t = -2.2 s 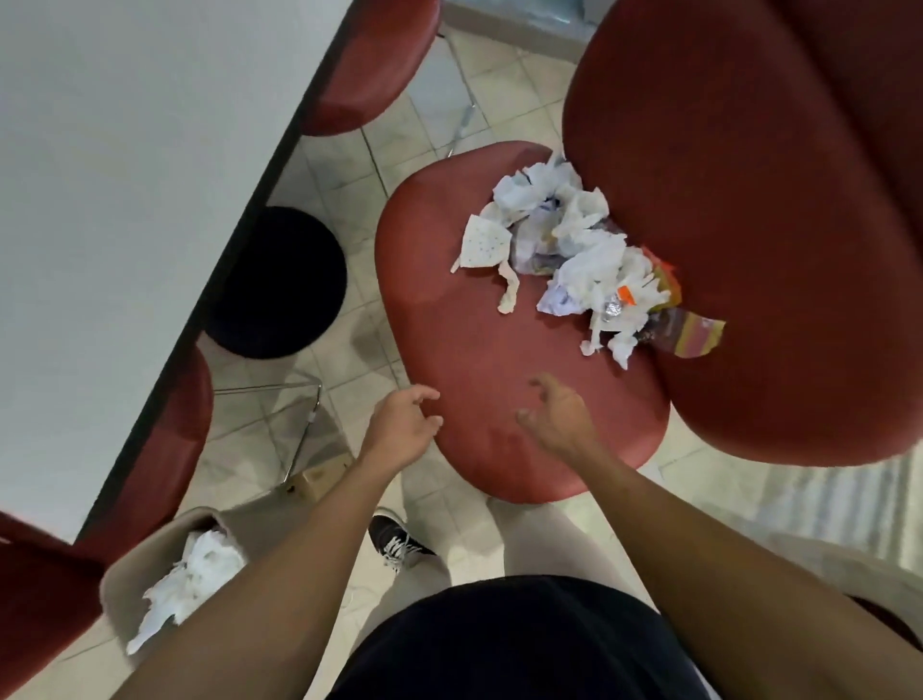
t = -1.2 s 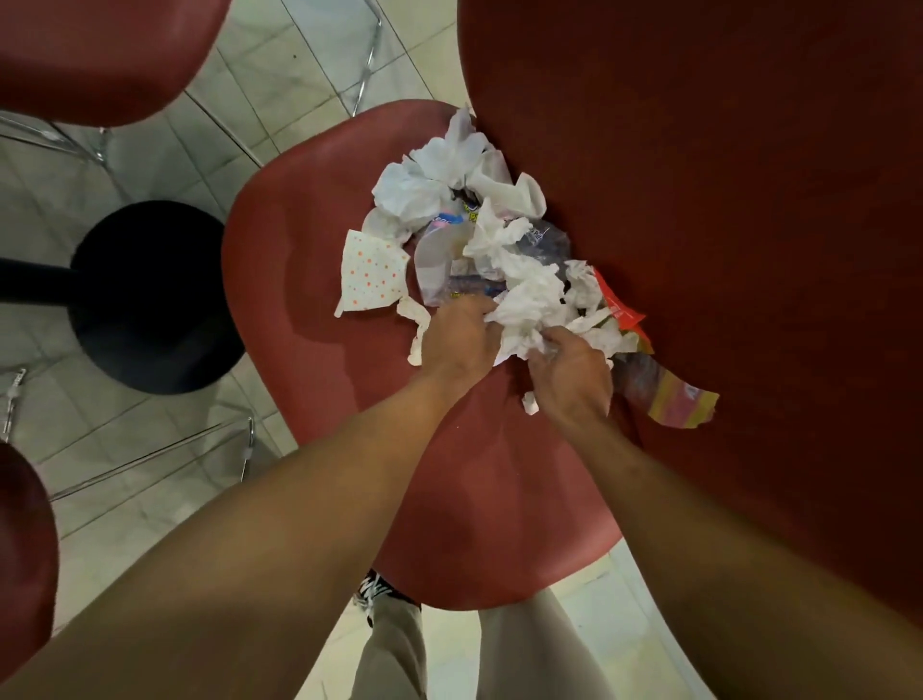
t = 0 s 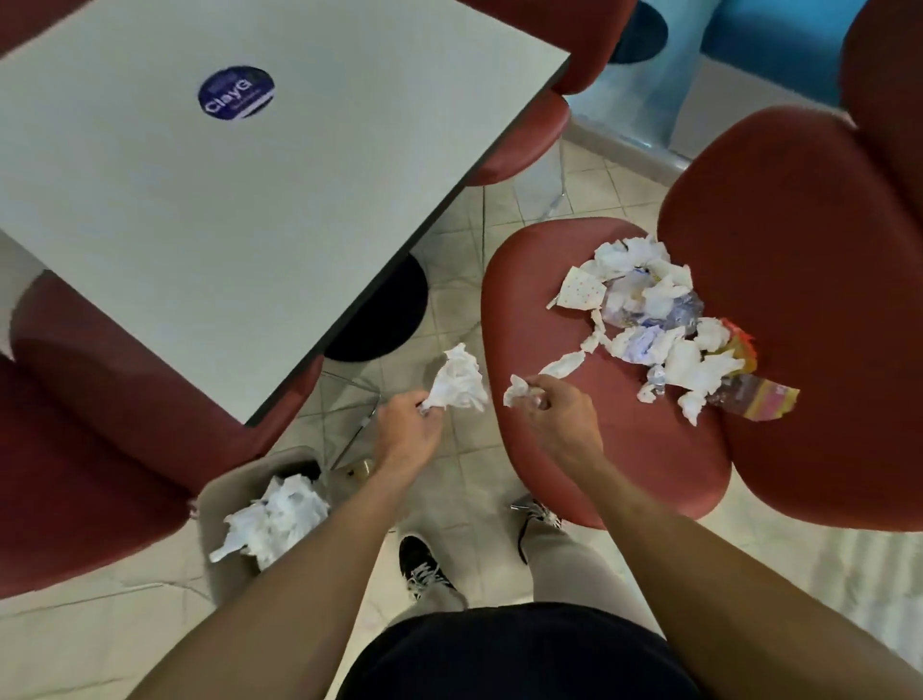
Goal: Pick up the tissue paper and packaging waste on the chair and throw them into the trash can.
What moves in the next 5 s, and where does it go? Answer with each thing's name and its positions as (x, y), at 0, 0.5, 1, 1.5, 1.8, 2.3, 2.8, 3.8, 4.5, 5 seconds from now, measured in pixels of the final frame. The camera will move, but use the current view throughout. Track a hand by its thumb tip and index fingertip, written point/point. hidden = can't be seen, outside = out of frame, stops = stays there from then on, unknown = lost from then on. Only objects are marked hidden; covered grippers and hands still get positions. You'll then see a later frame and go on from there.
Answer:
large crumpled white tissue: (457, 381) (295, 478) (253, 538) (270, 518) (269, 510) stops
long twisted white tissue: (551, 372) (364, 439) (266, 491) hidden hidden hidden hidden hidden hidden hidden
small white tissue scrap: (623, 343) (623, 343) (623, 343) (623, 343) (623, 343) (623, 343) (623, 343) (621, 355) (468, 417) (284, 529)
crumpled white tissue piece: hidden hidden hidden hidden hidden (666, 346) (666, 346) (673, 351) (522, 399) (319, 487)
left hand: (435, 403)/(434, 421) (262, 529)/(268, 536) (246, 570)/(244, 595) (270, 571)/(258, 590) (331, 498)/(329, 504) (523, 402)/(510, 390) (628, 349)/(629, 333) (616, 352)/(625, 347) (455, 427)/(467, 413) (270, 544)/(275, 527)
right hand: (526, 397)/(516, 385) (327, 475)/(341, 466) (238, 539)/(235, 510) (293, 518)/(292, 467) (394, 455)/(398, 410) (594, 388)/(602, 362) (675, 351)/(689, 328) (685, 350)/(681, 337) (534, 394)/(523, 378) (321, 475)/(311, 459)

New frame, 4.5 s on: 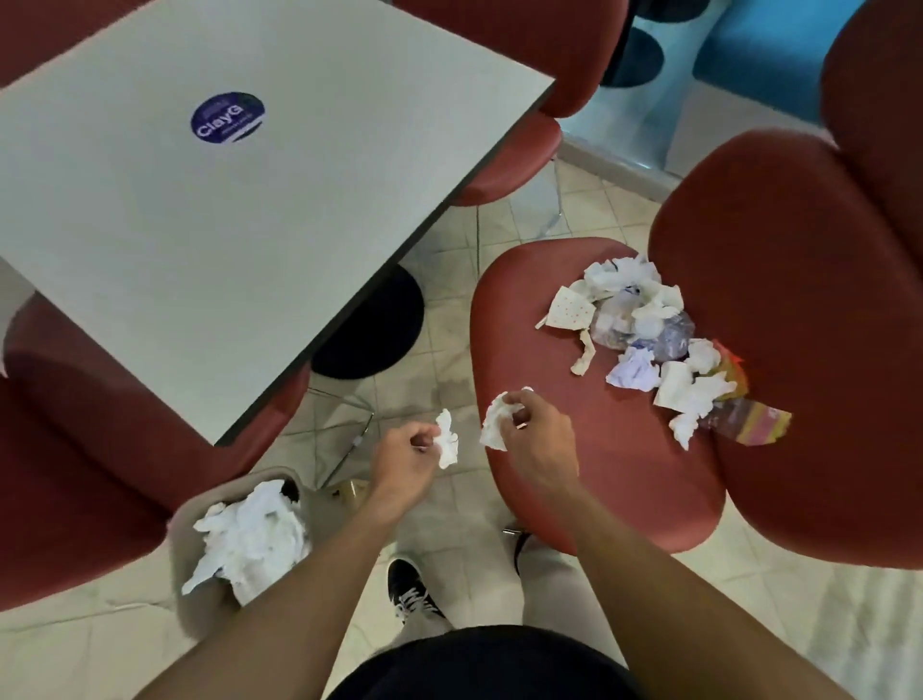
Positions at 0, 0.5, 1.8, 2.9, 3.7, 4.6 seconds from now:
small white tissue scrap: (446, 439) (257, 551) hidden hidden hidden hidden
crumpled white tissue piece: (498, 421) (287, 509) hidden hidden hidden hidden
twisted cream tissue strip: (584, 352) (584, 352) (584, 352) (584, 348) (526, 420) (204, 612)
crumpled lavender paper: (633, 369) (633, 369) (633, 369) (625, 377) (570, 385) (256, 550)
left hand: (431, 450)/(444, 434) (238, 568)/(243, 551) (359, 473)/(370, 460) (588, 377)/(598, 367) (531, 413)/(531, 413) (198, 623)/(197, 611)
right hand: (509, 417)/(500, 400) (289, 497)/(280, 480) (443, 434)/(431, 428) (623, 385)/(622, 370) (568, 402)/(569, 375) (231, 588)/(235, 540)

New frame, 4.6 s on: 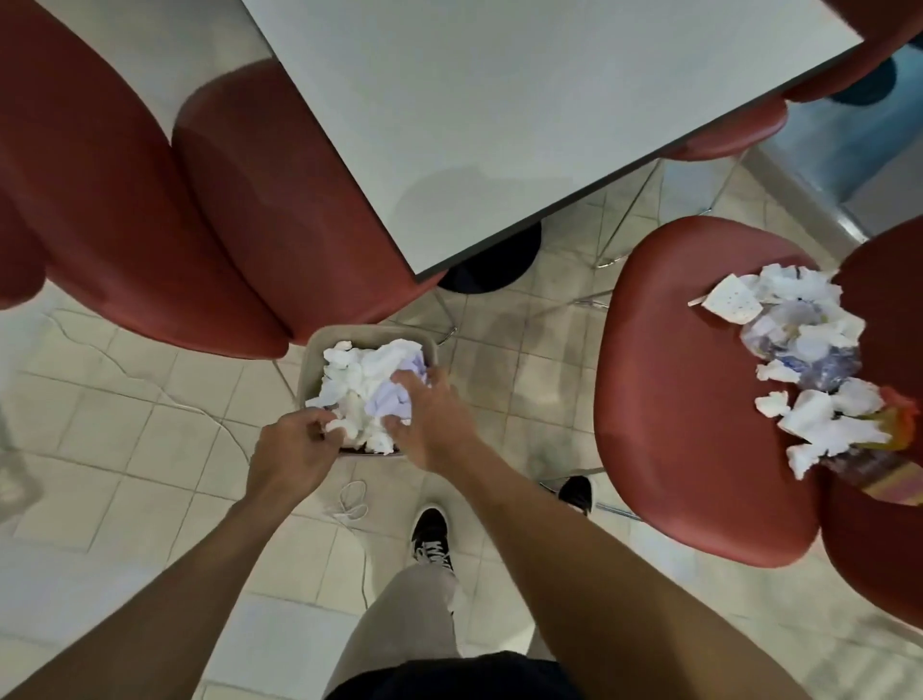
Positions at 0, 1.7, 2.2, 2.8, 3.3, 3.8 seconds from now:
small orange and silver foil wrapper: hidden (503, 454) (504, 443) (504, 429) (501, 432) (342, 396)
small torn white tissue: (773, 404) hidden hidden (572, 419) (535, 434) (416, 420)
left hand: (340, 432)/(337, 422) (502, 453)/(502, 445) unknown
right hand: (387, 414)/(394, 374) (740, 389)/(732, 383) unknown

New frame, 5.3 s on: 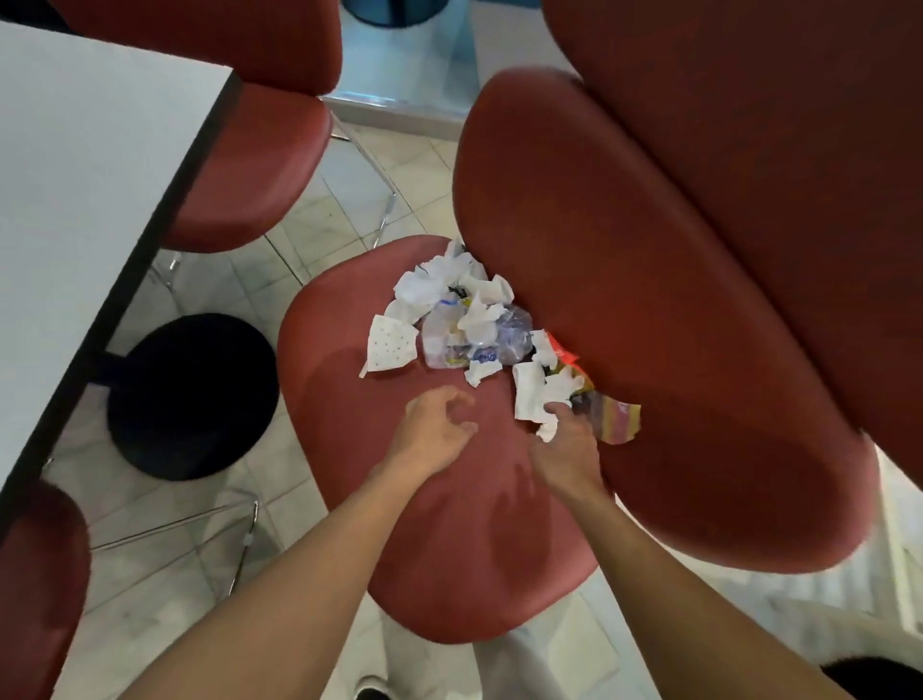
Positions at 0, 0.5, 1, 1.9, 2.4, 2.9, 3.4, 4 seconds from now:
crumpled white tissue wad: (544, 349) (540, 340) (546, 346) (266, 563) outside outside outside outside
long crumpled white tissue: (557, 397) (542, 409) (560, 402) (361, 497) (140, 672) outside outside outside
left hand: (477, 424)/(476, 404) (536, 371)/(550, 373) (540, 365)/(548, 355) (277, 579)/(271, 578) outside outside outside outside
right hand: (535, 440)/(543, 404) (537, 416)/(542, 381) (547, 417)/(553, 390) (309, 580)/(325, 534) outside outside outside outside

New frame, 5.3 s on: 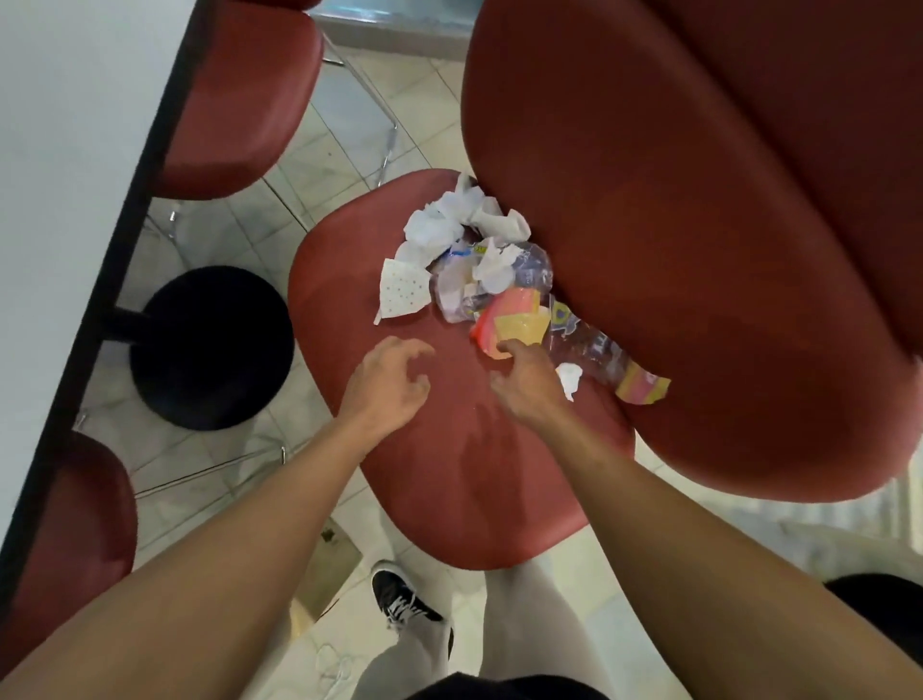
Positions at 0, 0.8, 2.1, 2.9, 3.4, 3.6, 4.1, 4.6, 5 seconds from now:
red and yellow clear plastic wrapper: (562, 335) (553, 332) (181, 575) outside outside outside outside stops
folded off-white tissue: hidden (528, 333) (225, 553) outside outside stops
left hand: (423, 378)/(435, 353) (516, 347)/(525, 306) (133, 640)/(143, 637) outside outside outside outside outside/(95, 698) (297, 585)/(244, 533)
right hand: (496, 375)/(499, 348) (519, 356)/(532, 337) (242, 570)/(236, 551) outside outside outside outside (218, 680)/(204, 625) (365, 557)/(356, 514)

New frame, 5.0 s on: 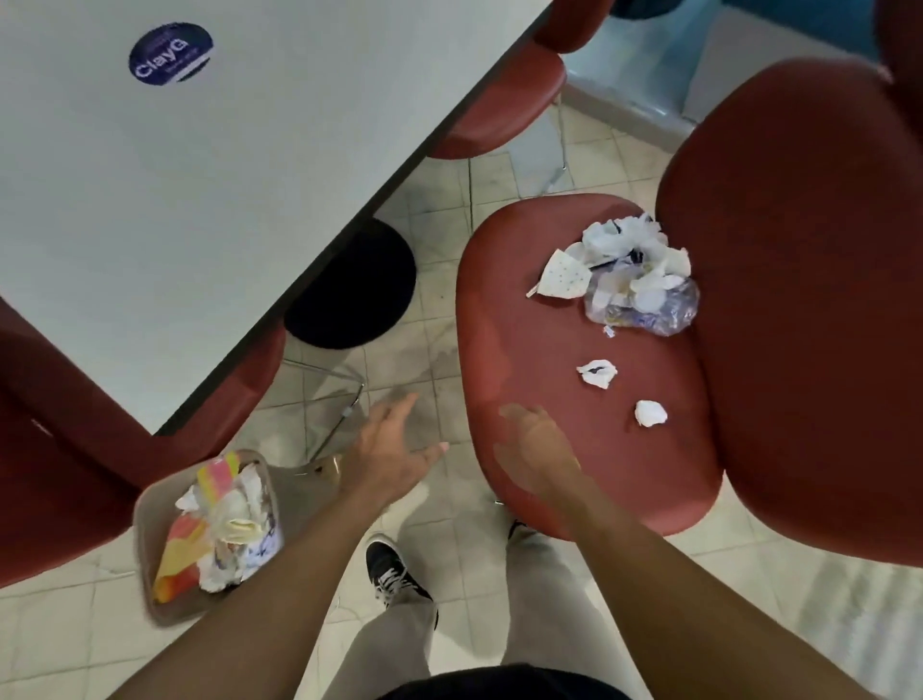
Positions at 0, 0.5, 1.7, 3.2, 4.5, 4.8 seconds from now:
small ragged white tissue: (597, 374) (597, 374) (547, 389) (171, 589) hidden hidden
small white tissue ball: (650, 413) (650, 413) (591, 412) (232, 566) hidden hidden
left hand: (446, 440)/(414, 386) (584, 392)/(580, 356) (537, 389)/(550, 394) (159, 596)/(158, 583) (524, 318)/(522, 296) (569, 283)/(571, 254)
right hand: (500, 447)/(496, 416) (626, 404)/(632, 375) (601, 420)/(585, 397) (216, 582)/(215, 537) (602, 344)/(605, 303) (630, 296)/(634, 266)

